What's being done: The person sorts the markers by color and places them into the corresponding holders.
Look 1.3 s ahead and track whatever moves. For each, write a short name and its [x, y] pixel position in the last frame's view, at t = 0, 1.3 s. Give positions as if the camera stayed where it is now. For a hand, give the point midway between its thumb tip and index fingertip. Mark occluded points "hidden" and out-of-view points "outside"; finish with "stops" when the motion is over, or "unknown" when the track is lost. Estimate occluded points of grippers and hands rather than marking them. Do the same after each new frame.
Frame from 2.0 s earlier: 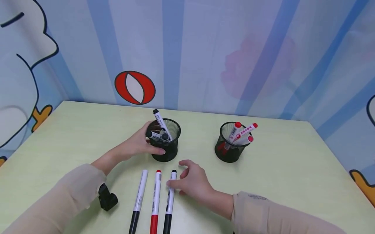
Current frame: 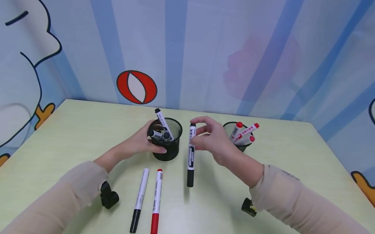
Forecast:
white marker with black cap and black end: [192, 155] [187, 110]
right hand: [190, 130] [191, 95]

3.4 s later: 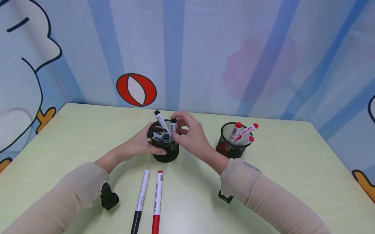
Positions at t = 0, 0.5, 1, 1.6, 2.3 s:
right hand: [173, 125] [173, 125] [175, 122] [179, 122] [194, 126]

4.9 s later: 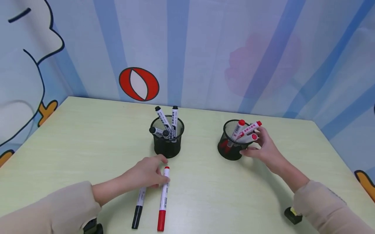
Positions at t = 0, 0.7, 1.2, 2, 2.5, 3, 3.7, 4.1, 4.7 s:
white marker with red cap: [164, 198] [168, 199] [170, 198] [185, 184] [194, 178] [202, 168] [214, 154] [219, 143] [227, 124]
left hand: [170, 169] [178, 173] [183, 171] [194, 157] [201, 153] [208, 144] [216, 133] [220, 122] [227, 105]

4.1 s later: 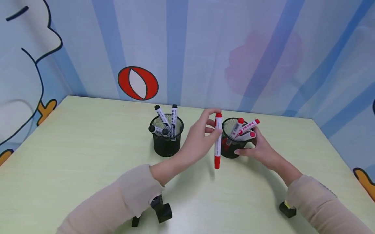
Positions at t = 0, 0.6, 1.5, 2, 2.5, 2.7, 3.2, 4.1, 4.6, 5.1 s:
white marker with red cap: [218, 141] [227, 122] [234, 117] [231, 129] [232, 132] [231, 133] [232, 134] [230, 135] [232, 132] [232, 132]
left hand: [219, 121] [227, 103] [234, 101] [232, 115] [233, 119] [233, 121] [233, 123] [231, 122] [223, 123] [222, 133]

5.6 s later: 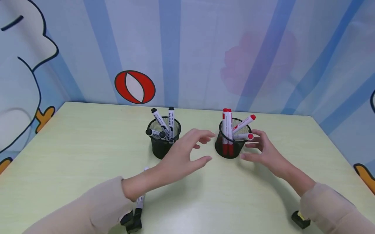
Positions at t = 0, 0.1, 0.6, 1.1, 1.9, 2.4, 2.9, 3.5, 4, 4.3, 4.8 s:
white marker with black cap and white end: [141, 198] [141, 198] [141, 198] [141, 198] [141, 198] [141, 198] [141, 198] [141, 198] [141, 198] [141, 199] [151, 200]
left hand: [210, 143] [203, 142] [157, 127] [152, 126] [164, 133] stops
right hand: [241, 139] [242, 142] [239, 152] [222, 162] [178, 168] [165, 164] [155, 162] [149, 167] [148, 169] [146, 173] [148, 175]

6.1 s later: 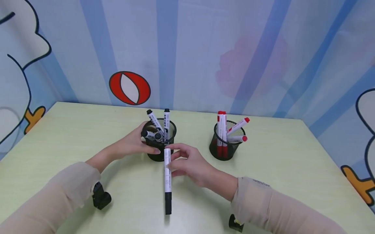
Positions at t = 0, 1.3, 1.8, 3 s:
white marker with black cap and white end: [168, 181] [185, 133] [186, 127] [176, 110]
right hand: [168, 153] [187, 112] [188, 106] [180, 92]

